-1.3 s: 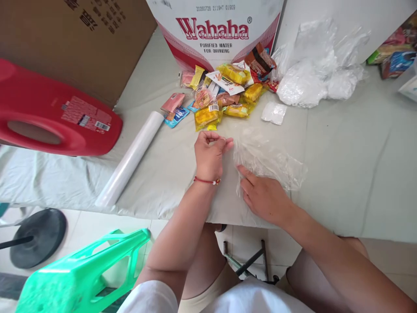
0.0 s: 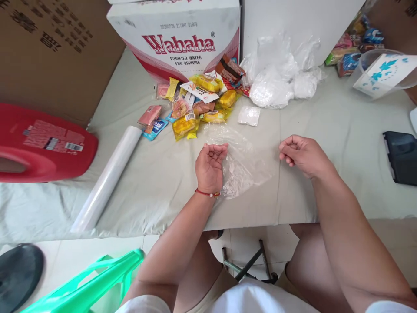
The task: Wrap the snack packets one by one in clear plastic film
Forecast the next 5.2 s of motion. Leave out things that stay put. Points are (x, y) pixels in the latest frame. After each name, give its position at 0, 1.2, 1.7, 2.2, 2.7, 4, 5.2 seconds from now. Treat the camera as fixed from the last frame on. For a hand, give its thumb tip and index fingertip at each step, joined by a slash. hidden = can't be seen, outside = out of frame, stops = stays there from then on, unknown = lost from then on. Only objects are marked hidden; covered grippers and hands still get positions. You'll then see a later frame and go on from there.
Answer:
clear plastic film sheet: (240, 161) (248, 158) (250, 162) (251, 165) (244, 168) (244, 176) (243, 176)
left hand: (207, 143)/(218, 150) (241, 151)/(241, 135) (234, 158)/(229, 140) (234, 165)/(226, 149) (206, 154)/(207, 146) (230, 153)/(228, 139) (231, 153)/(228, 139)
right hand: (278, 147)/(281, 149) (268, 150)/(275, 157) (273, 167)/(276, 156) (297, 135)/(291, 130) (207, 206)/(204, 183) (253, 126)/(253, 117) (202, 117)/(190, 106)

